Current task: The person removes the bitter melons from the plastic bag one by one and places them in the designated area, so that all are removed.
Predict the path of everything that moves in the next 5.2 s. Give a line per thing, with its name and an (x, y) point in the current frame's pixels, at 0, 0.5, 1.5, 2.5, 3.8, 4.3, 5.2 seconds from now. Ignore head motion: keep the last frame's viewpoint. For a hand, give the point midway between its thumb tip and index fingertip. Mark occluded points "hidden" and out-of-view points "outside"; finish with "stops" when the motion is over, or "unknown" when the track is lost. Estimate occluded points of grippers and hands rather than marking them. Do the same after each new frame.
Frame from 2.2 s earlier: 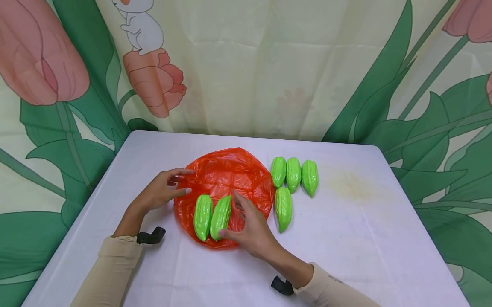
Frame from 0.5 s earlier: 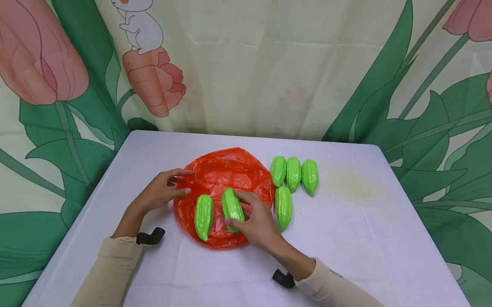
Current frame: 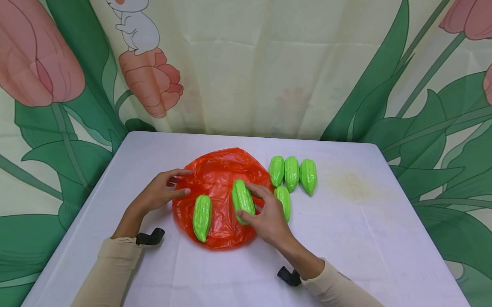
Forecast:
green bitter melon: (243, 202) (260, 196) (294, 197) (300, 203) stops
right hand: (243, 198) (261, 192) (298, 192) (303, 198) (303, 198) (294, 193) (259, 192)

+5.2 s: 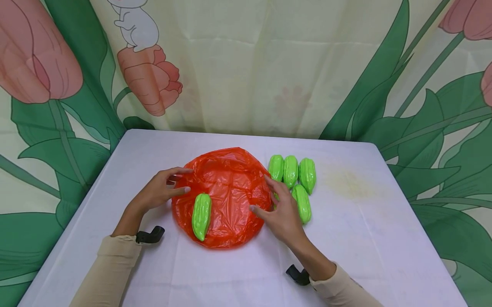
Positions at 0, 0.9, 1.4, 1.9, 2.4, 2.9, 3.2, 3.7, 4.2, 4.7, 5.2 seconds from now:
green bitter melon: (201, 216) (201, 216) (201, 216) (201, 216) (201, 216) (201, 216) (201, 215) (202, 218) (203, 216) (209, 210) (229, 199)
right hand: (259, 192) (235, 200) (223, 206) (210, 209) (204, 213) (201, 212) (200, 213) (202, 213) (202, 212) (210, 206) (231, 196)

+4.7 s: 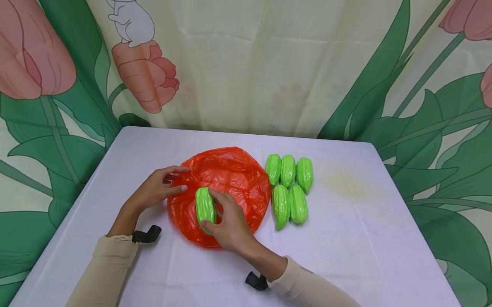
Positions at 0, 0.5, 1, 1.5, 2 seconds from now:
green bitter melon: (205, 210) (225, 198) (258, 191) (291, 190) (318, 194)
right hand: (206, 205) (228, 196) (261, 187) (296, 186) (324, 191)

